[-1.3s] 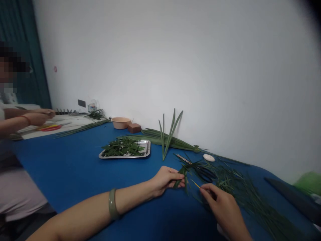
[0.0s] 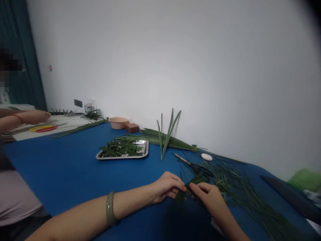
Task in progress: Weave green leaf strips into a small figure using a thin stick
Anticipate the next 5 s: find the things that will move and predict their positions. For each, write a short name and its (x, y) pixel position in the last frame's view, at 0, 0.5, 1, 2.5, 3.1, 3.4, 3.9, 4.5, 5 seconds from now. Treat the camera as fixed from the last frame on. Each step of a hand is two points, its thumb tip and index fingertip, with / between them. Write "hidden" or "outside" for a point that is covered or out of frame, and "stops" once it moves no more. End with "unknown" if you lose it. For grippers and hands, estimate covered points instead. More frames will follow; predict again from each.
woven green leaf figure: (186, 188) (186, 190) (186, 187) (185, 186) (187, 188) (187, 188) (177, 182) stops
left hand: (186, 190)/(185, 189) (187, 190)/(188, 192) (186, 184)/(188, 189) (187, 188)/(185, 188) (188, 190)/(186, 190) (189, 194)/(189, 192) (181, 184)/(180, 185) (178, 182)/(176, 183) (178, 183)/(176, 184)
right hand: (191, 183)/(192, 194) (189, 186)/(189, 179) (191, 184)/(192, 183) (190, 185)/(189, 186) (191, 182)/(191, 187) (190, 183)/(191, 191) (221, 179)/(219, 179) (235, 191)/(230, 188) (231, 195)/(228, 195)

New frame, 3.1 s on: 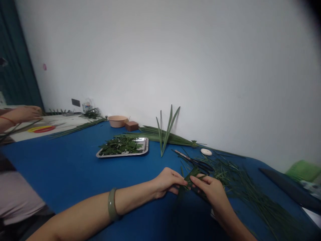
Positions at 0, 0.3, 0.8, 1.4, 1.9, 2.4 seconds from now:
woven green leaf figure: (187, 182) (188, 183) (177, 176) stops
left hand: (188, 184)/(187, 184) (190, 187)/(190, 186) (181, 178)/(181, 179) (179, 177)/(177, 178) stops
right hand: (191, 177)/(191, 181) (190, 178)/(192, 185) (220, 173)/(219, 173) (234, 184)/(229, 181) (230, 188)/(228, 187) (232, 167)/(232, 167)

